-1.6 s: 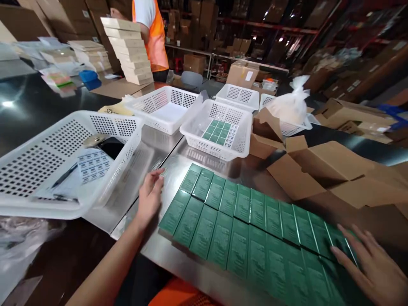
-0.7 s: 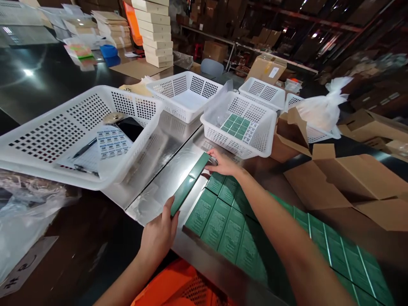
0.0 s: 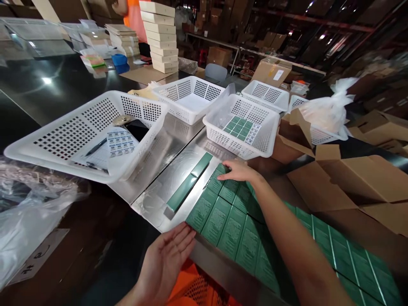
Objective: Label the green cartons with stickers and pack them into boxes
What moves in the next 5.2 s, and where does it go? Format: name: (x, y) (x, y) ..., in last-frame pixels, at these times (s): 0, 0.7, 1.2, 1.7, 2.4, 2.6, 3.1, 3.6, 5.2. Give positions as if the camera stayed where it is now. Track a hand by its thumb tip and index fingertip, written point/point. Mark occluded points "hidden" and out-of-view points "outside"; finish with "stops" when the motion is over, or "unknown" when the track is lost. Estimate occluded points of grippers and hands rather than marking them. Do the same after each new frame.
pair of green cartons: (212, 191) (201, 181) stops
pair of green cartons: (225, 200) (225, 200) (225, 200) (224, 200) (209, 189) stops
pair of green cartons: (240, 209) (240, 209) (240, 209) (240, 209) (240, 209) (240, 209) (220, 195) (222, 203) (222, 203)
pair of green cartons: (268, 236) (268, 236) (268, 236) (268, 236) (268, 236) (268, 236) (268, 236) (268, 236) (334, 256)
left hand: (175, 232)/(183, 222) (191, 248)/(177, 218) (191, 250)/(175, 220) (188, 247)/(202, 235) (189, 262)/(185, 229) (197, 263)/(211, 258) (202, 273)/(200, 233) (199, 276)/(207, 253) unknown
right hand: (217, 179)/(220, 168) (207, 180)/(213, 159) (207, 183)/(213, 155) (225, 192)/(227, 173) (220, 188)/(227, 157) (237, 191)/(241, 175) (227, 192)/(230, 171) (240, 191)/(244, 166) (267, 282)/(272, 231)

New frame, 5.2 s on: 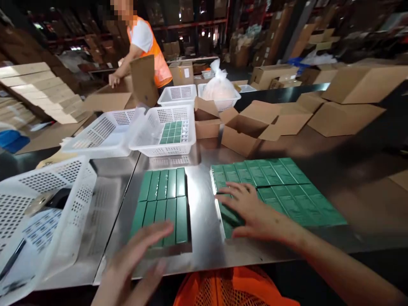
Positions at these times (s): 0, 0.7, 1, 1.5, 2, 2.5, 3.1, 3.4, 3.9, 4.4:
pair of green cartons: (221, 189) (209, 201) (195, 197) (194, 214) stops
pair of green cartons: (233, 177) (233, 177) (233, 177) (233, 177) (208, 199) (197, 201) stops
pair of green cartons: (245, 178) (245, 178) (245, 178) (245, 178) (245, 178) (245, 178) (219, 197) (212, 200) (226, 204) (226, 204)
pair of green cartons: (263, 186) (263, 186) (263, 186) (263, 186) (263, 186) (263, 186) (263, 186) (263, 186) (263, 186) (254, 194)
right hand: (230, 234)/(213, 196) (209, 240)/(203, 232) (190, 244)/(191, 232) (232, 241)/(217, 224) (219, 241)/(209, 235) (234, 241)/(223, 225) (226, 242)/(220, 222) (208, 247)/(210, 222) (245, 246)/(237, 223) (261, 235)/(247, 225)

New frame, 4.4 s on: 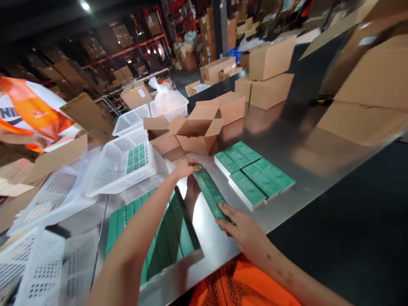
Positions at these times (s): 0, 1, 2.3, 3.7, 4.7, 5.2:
pair of green cartons: (209, 190) (187, 205) (192, 202) stops
pair of green cartons: (235, 173) (235, 173) (228, 179) (198, 195) stops
pair of green cartons: (247, 167) (247, 167) (247, 167) (247, 168) (201, 194) (198, 195)
right hand: (229, 225)/(215, 222) (194, 252)/(190, 237) (243, 209)/(233, 204) (274, 197)/(254, 186) (211, 239)/(207, 208) (212, 236)/(207, 208)

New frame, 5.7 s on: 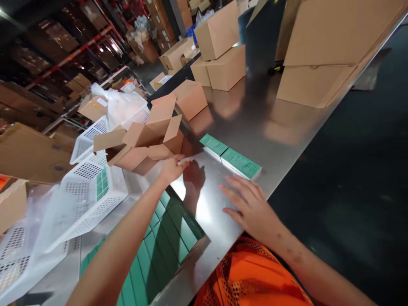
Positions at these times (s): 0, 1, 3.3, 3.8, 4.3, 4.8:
pair of green cartons: (181, 195) (198, 169) stops
pair of green cartons: (224, 153) (178, 196) hidden hidden (204, 162) (204, 162)
left hand: (186, 159)/(184, 156) (174, 177)/(168, 170) (41, 304)/(49, 272) outside unknown
right hand: (224, 207)/(216, 189) (202, 226)/(192, 211) unknown

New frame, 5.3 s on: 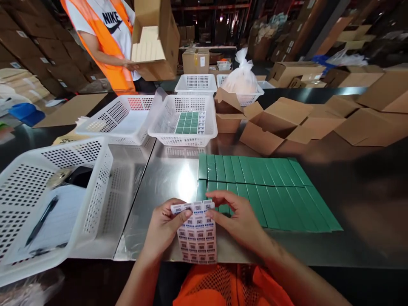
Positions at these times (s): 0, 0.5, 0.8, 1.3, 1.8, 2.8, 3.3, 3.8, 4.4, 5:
QR code sticker sheet: (196, 231) (197, 171) (183, 213) (187, 229) (193, 229) (206, 223) (206, 222) (192, 235) (182, 248) (185, 236)
QR code sticker: hidden hidden hidden hidden hidden hidden hidden (207, 213) (201, 192) (201, 193)
QR code sticker: hidden hidden hidden hidden hidden hidden hidden hidden (190, 225) (194, 216)
right hand: (209, 211)/(205, 195) (215, 194)/(217, 189) (207, 214)/(214, 192) (201, 206)/(204, 196) (208, 207)/(210, 199) (216, 202)/(223, 175) (216, 205)/(214, 188) (211, 212)/(213, 213) (199, 188)/(207, 173) (200, 192)/(205, 183)

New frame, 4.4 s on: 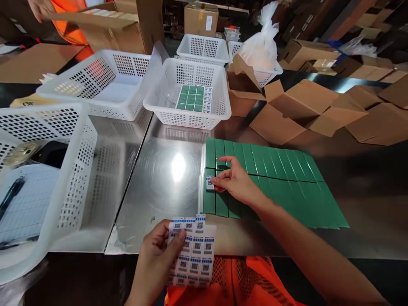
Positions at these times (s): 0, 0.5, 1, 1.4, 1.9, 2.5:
QR code sticker sheet: (193, 252) (196, 238) (202, 237) (203, 238) (214, 240) (217, 242)
QR code sticker: (200, 224) (204, 212) (226, 178) (222, 184) stops
QR code sticker: hidden hidden (199, 207) (199, 211) (212, 211) (234, 186)
left hand: (186, 227)/(185, 231) (192, 217)/(189, 223) (197, 210)/(193, 216) (198, 214)/(195, 219) (206, 208)/(203, 220) (208, 212)/(204, 227)
right hand: (209, 179)/(217, 161) (208, 182)/(215, 172) (227, 180)/(230, 182) (221, 182)/(226, 164) (218, 207)/(218, 205) (234, 182)/(239, 163)

